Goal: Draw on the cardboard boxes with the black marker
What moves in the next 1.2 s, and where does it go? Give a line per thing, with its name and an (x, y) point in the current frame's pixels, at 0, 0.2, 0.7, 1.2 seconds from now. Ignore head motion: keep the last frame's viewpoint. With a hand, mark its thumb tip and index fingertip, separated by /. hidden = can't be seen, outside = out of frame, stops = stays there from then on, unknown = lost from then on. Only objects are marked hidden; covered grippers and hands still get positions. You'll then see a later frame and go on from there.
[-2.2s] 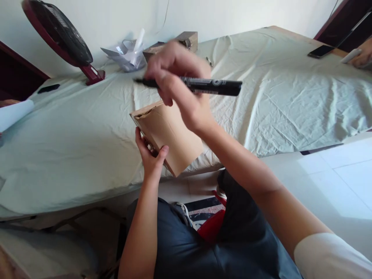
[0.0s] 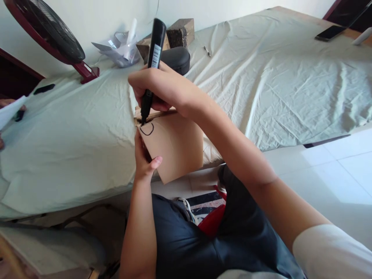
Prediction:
brown cardboard box: (173, 144) (170, 143) (134, 127) (138, 127)
black marker: (152, 68) (164, 59) (194, 114) (195, 127)
left hand: (162, 161)/(145, 123) (155, 155)/(144, 127) (122, 142)/(127, 131) (127, 142)/(128, 133)
right hand: (132, 85)/(147, 99) (133, 52)/(149, 74) (189, 112)/(186, 108) (194, 125)/(190, 123)

